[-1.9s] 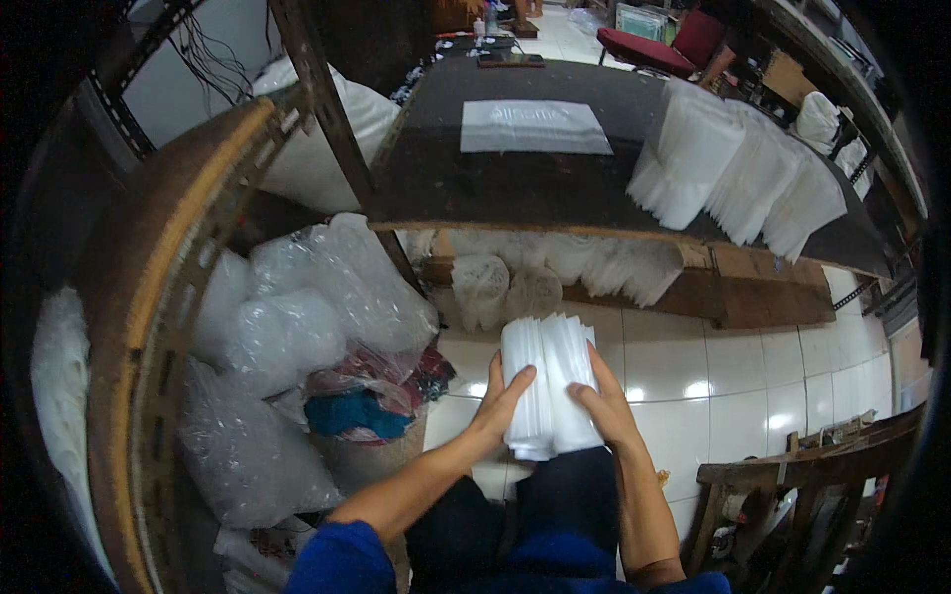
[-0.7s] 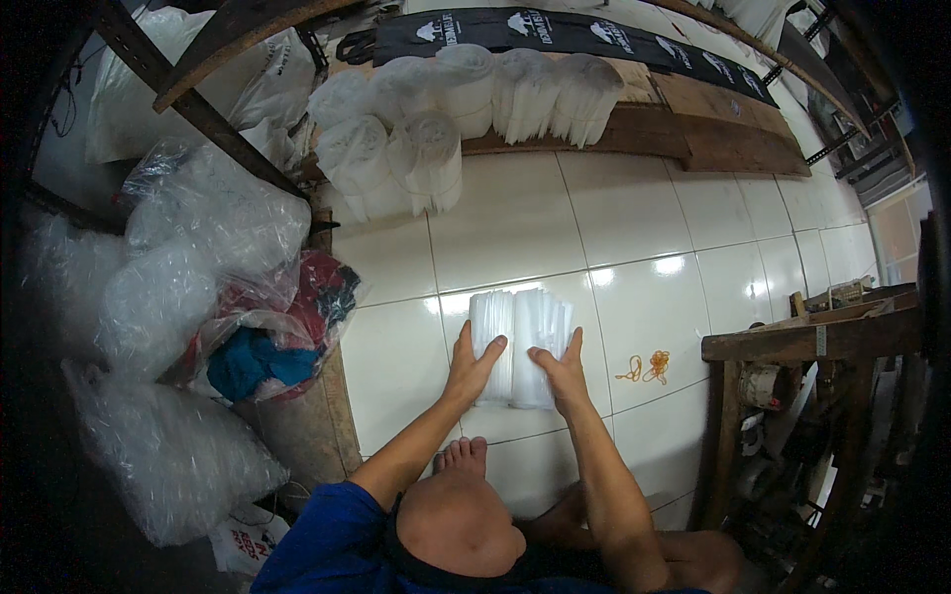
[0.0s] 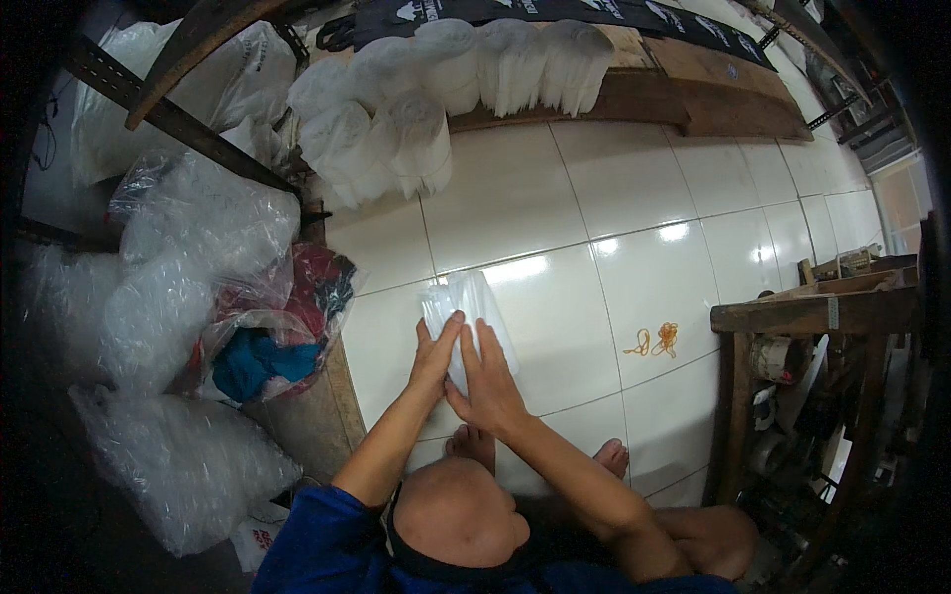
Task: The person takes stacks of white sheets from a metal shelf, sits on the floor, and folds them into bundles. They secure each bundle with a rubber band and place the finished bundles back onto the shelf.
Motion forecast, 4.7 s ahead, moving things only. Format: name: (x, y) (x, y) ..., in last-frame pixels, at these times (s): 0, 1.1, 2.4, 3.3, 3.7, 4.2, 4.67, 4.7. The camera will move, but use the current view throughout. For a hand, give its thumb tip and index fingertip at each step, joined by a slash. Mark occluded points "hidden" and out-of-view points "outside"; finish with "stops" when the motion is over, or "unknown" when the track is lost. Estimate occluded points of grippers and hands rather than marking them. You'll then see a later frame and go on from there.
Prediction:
stack of white sheets: (467, 327) (444, 344) (533, 293) (456, 317) (487, 311) (496, 283) (507, 289) (509, 289)
left hand: (459, 315)/(437, 315) (441, 341)/(408, 308) (465, 305)/(468, 279) (481, 325)/(458, 287) (496, 323)/(468, 276) (493, 324)/(462, 274) (498, 315)/(475, 279) (498, 312)/(477, 277)
right hand: (450, 384)/(467, 329) (468, 320)/(494, 301) (429, 340)/(437, 255) (446, 300)/(473, 231) (490, 274)/(506, 227) (664, 356)/(670, 352) (660, 340)/(664, 348) (661, 342)/(664, 349)

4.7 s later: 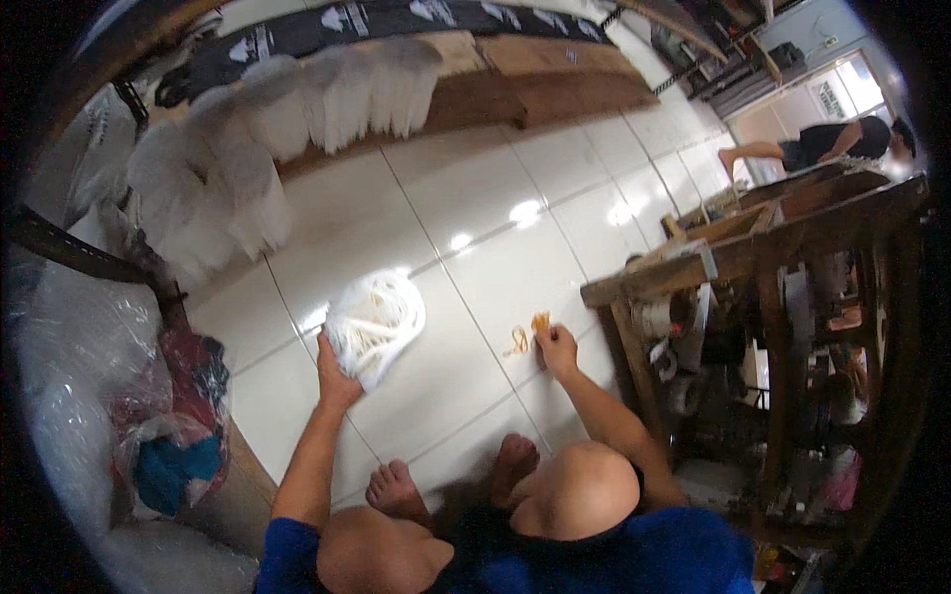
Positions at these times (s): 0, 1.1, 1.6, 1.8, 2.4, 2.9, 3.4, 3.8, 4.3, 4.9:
stack of white sheets: (374, 327) (393, 388) (328, 389) (278, 405) (383, 480) (399, 493) (400, 488) (396, 506) (390, 540) (453, 497)
yellow rubber band: (542, 331) (516, 333) (525, 315) (515, 349) (498, 514) (501, 516) (501, 494) (489, 504) (415, 582) (388, 536)
left hand: (370, 353)/(341, 322) (379, 417)/(377, 363) (325, 462)/(319, 362) (283, 484)/(256, 362) (330, 515)/(348, 427) (357, 533)/(374, 440) (371, 527)/(349, 419) (362, 545)/(336, 439) (400, 549)/(358, 437) (399, 561)/(383, 473)
right hand: (540, 331)/(546, 337) (515, 326)/(506, 333) (519, 369)/(514, 279) (502, 427)/(494, 282) (501, 566)/(469, 433) (500, 566)/(469, 445) (498, 555)/(471, 406) (482, 570)/(462, 422) outside/(364, 506) (305, 522)/(314, 461)

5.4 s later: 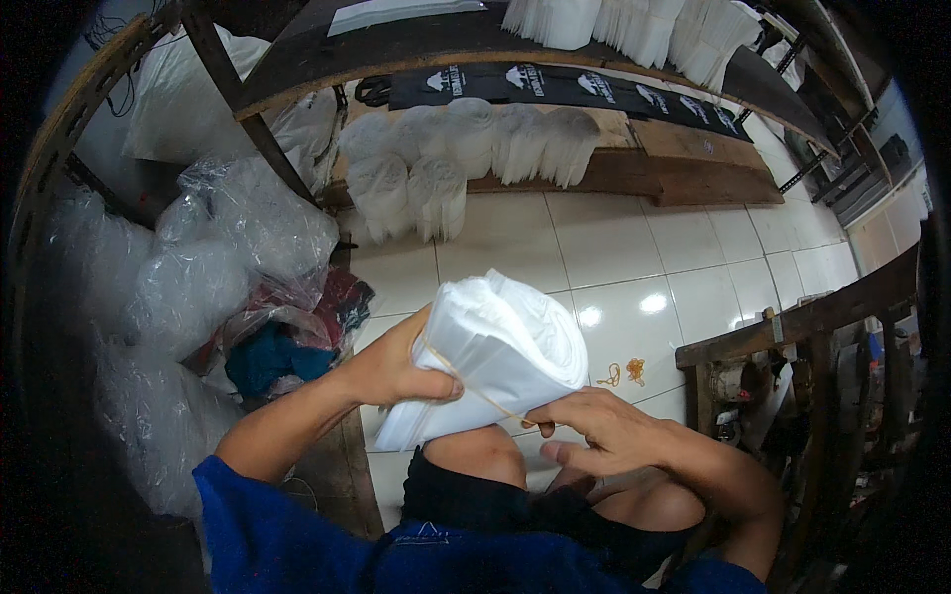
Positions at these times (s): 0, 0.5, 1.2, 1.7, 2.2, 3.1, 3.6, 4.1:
stack of white sheets: (493, 359) (498, 336) (521, 369) (544, 389) (541, 372) (533, 312) (536, 326) (538, 318)
yellow rubber band: (475, 391) (393, 371) (445, 394) (480, 407) (481, 418) hidden hidden hidden
left hand: (456, 392)/(472, 316) (471, 369)/(479, 313) (459, 401)/(487, 306) (476, 418)/(518, 371) (469, 404)/(516, 350) (519, 350)/(501, 285) (536, 358)/(529, 296) (543, 356)/(547, 310)
right hand: (549, 442)/(534, 417) (366, 463)/(397, 426) (529, 357)/(505, 326) (467, 327)/(469, 325) (539, 337)/(525, 341) (541, 268)/(531, 230) (517, 299)/(529, 245) (501, 309)/(511, 243)

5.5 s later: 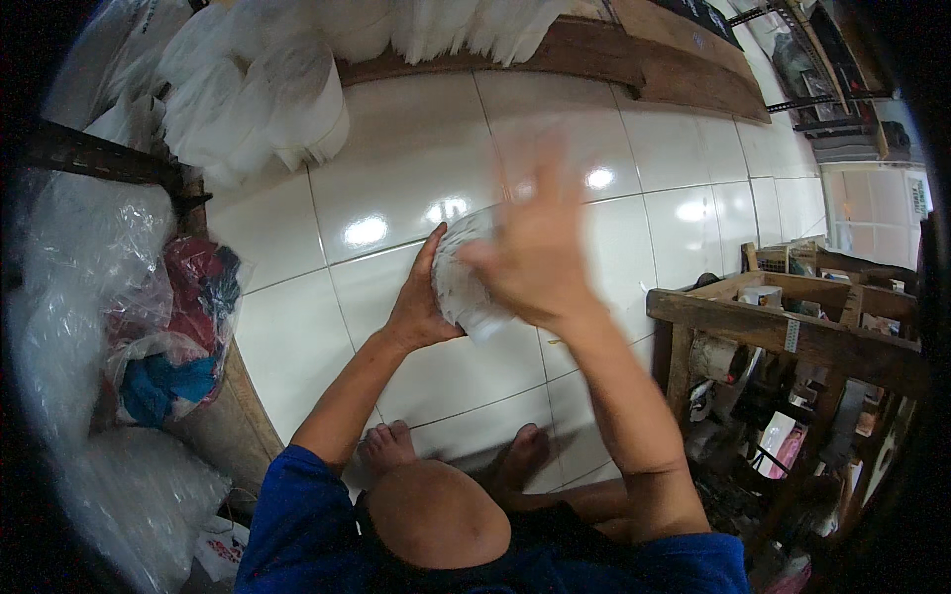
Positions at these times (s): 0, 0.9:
stack of white sheets: (468, 276) (492, 251)
left hand: (477, 329)/(452, 236) (484, 290)/(454, 220)
right hand: (446, 261)/(493, 142) (642, 189)/(609, 157)

